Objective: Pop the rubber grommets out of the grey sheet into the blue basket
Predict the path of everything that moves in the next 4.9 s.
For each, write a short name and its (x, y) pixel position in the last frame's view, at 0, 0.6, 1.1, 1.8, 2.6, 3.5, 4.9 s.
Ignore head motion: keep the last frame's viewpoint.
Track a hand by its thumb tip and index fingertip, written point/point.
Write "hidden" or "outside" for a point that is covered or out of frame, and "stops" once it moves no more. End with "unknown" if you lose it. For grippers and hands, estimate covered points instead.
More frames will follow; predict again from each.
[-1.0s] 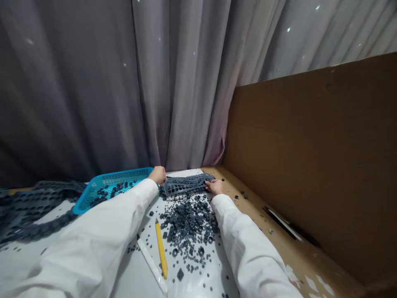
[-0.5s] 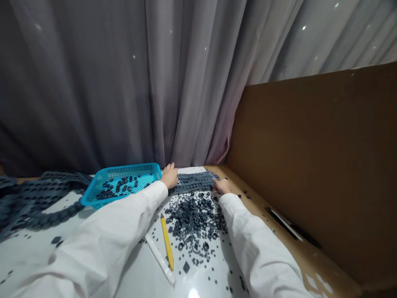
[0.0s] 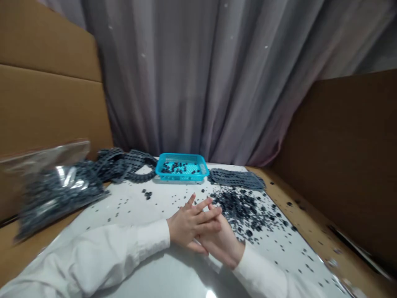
grey sheet filled with rubber grommets: hidden hidden (124, 151) outside (175, 228) stops
white stick tool: (204, 222) (204, 222) (204, 222) (204, 222) hidden (192, 240) (244, 213)
left hand: (203, 253)/(221, 227) (133, 186)/(135, 175) (127, 136)/(128, 135) outside/(148, 280) (177, 212)/(177, 193) (182, 248)/(190, 219) (181, 248)/(190, 222)
right hand: (208, 201)/(190, 199) (152, 231)/(152, 244) (165, 218)/(163, 212) outside/(142, 261) (183, 190)/(185, 186) (197, 227)/(197, 227) (230, 193)/(229, 197)

